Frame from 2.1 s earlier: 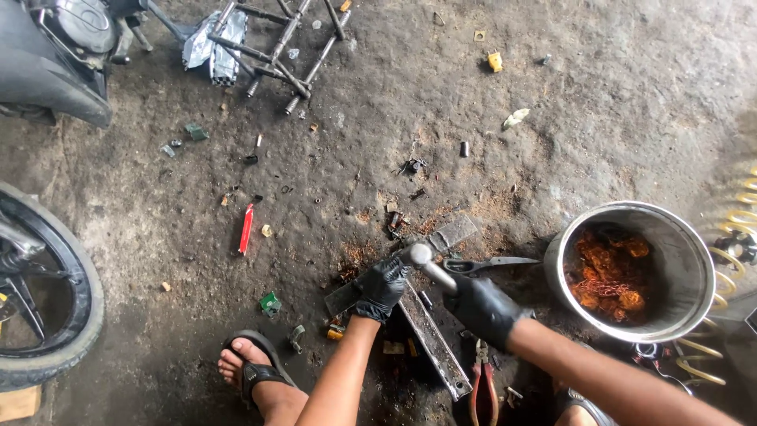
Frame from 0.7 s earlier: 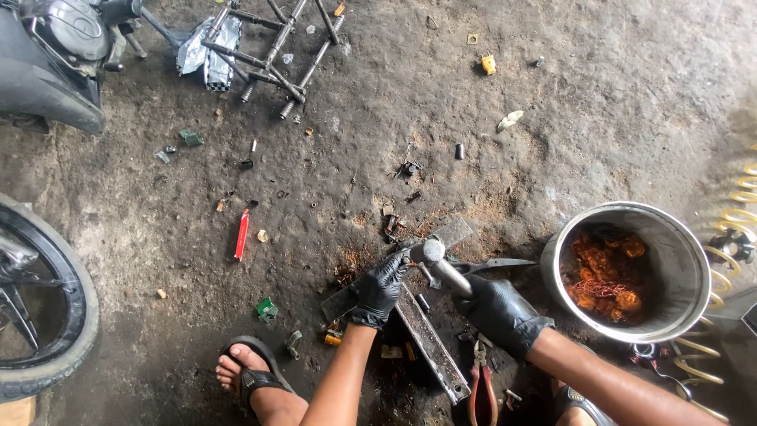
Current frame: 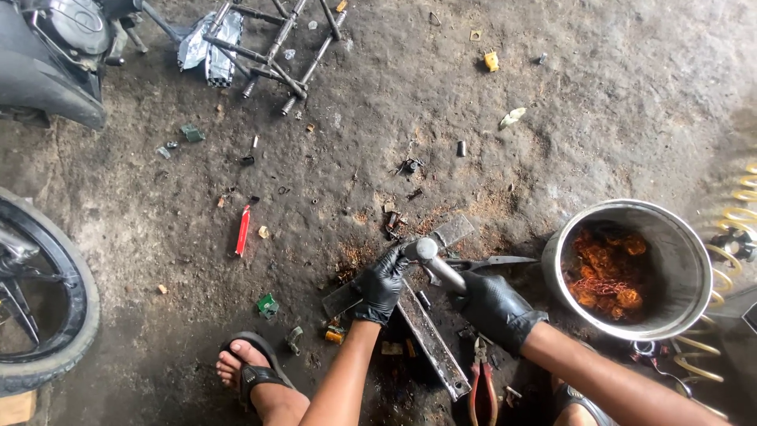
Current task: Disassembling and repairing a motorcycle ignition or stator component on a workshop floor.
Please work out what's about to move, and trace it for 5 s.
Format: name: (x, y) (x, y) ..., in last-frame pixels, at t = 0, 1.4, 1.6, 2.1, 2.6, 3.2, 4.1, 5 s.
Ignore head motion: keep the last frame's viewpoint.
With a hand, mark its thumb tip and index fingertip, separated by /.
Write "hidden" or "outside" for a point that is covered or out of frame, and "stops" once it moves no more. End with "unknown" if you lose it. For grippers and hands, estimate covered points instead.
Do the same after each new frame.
steel hammer: (440, 267) (441, 273) (432, 268) (435, 267) (431, 271) (428, 262) (452, 267) (424, 271)
right hand: (456, 299)/(449, 283) (456, 305)/(458, 294) (446, 293)/(444, 284) (441, 290)/(438, 283) (444, 291)/(441, 285) (437, 290)/(435, 278) (460, 299)/(465, 292) (439, 297)/(437, 280)

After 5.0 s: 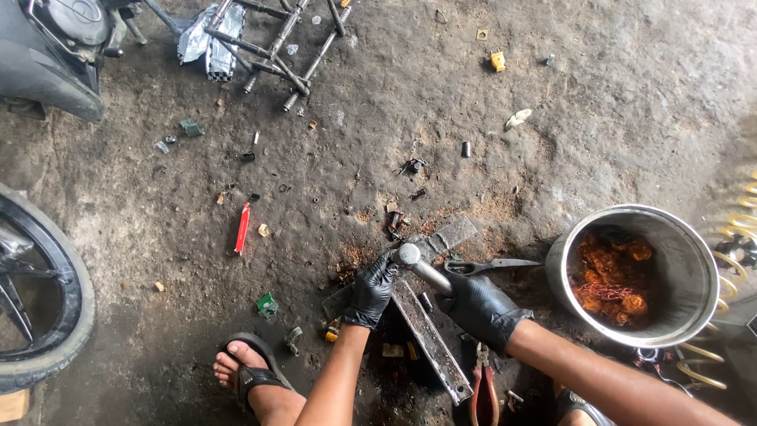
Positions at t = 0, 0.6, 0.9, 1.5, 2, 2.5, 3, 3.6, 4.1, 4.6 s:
steel hammer: (426, 271) (424, 270) (424, 270) (426, 264) (431, 271) (423, 269) (423, 263) (420, 264) (429, 265) (425, 252)
right hand: (441, 297)/(439, 281) (445, 282)/(444, 285) (440, 295)/(441, 287) (438, 289)/(434, 282) (441, 297)/(439, 277) (444, 292)/(437, 289) (435, 288)/(435, 280) (438, 288)/(436, 283) (430, 289)/(429, 276) (434, 282)/(433, 270)

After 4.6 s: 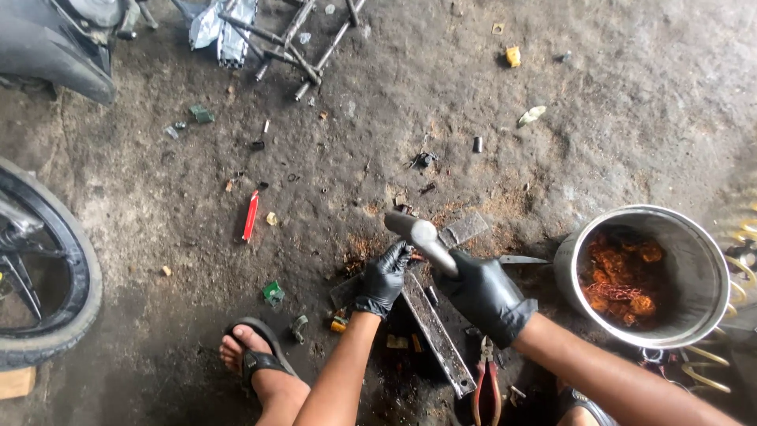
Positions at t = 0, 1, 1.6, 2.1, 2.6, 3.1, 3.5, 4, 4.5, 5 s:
steel hammer: (434, 250) (444, 263) (420, 259) (420, 259) (453, 261) (481, 267) (479, 268) (465, 266) (451, 272) (446, 276)
short steel punch: hidden (373, 245) (376, 247) (373, 248) (392, 250) (379, 246) (385, 241) (388, 244) (385, 254) (386, 261)
left hand: (406, 256)/(407, 245) (406, 255)/(405, 243) (402, 258)/(403, 250) (404, 258)/(404, 247) (391, 252)/(394, 242) (413, 256)/(414, 247) (421, 250)/(425, 242) (427, 254)/(431, 243) (415, 271)/(428, 258) (421, 278)/(427, 270)
right hand: (443, 279)/(441, 268) (460, 291)/(455, 278) (439, 287)/(442, 284) (434, 286)/(439, 283) (468, 292)/(464, 277) (487, 301)/(487, 279) (487, 304)/(488, 285) (477, 302)/(475, 290) (467, 302)/(463, 287) (457, 308)/(451, 298)

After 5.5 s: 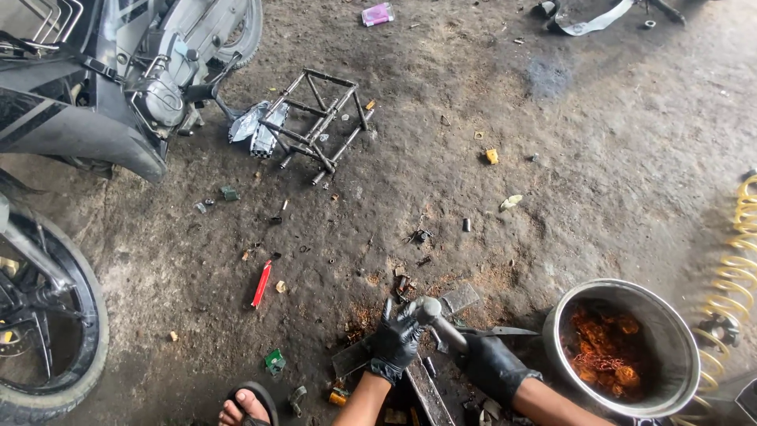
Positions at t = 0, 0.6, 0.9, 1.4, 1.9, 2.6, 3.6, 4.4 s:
steel hammer: (444, 327) (449, 328) (449, 329) (495, 360) (505, 381) (502, 366) (496, 356) (500, 357)
short steel punch: (388, 309) (390, 312) (387, 315) (404, 305) (427, 307) (406, 308) (410, 302) (423, 296)
small copper-wound coil component: hidden hidden hidden (419, 319) (434, 320) (433, 316) (435, 314) (429, 312)
left hand: (416, 322)/(430, 310) (419, 326)/(427, 320) (420, 328)/(430, 318) (413, 313)/(417, 304) (430, 314)/(431, 310) (433, 320)/(437, 308) (440, 315)/(440, 306) (420, 311)/(426, 303)
right hand: (461, 355)/(457, 349) (461, 360)/(455, 345) (464, 353)/(457, 341) (493, 389)/(496, 378) (509, 413)/(521, 408) (504, 398)/(507, 394) (503, 390)/(504, 379) (503, 392)/(506, 377)

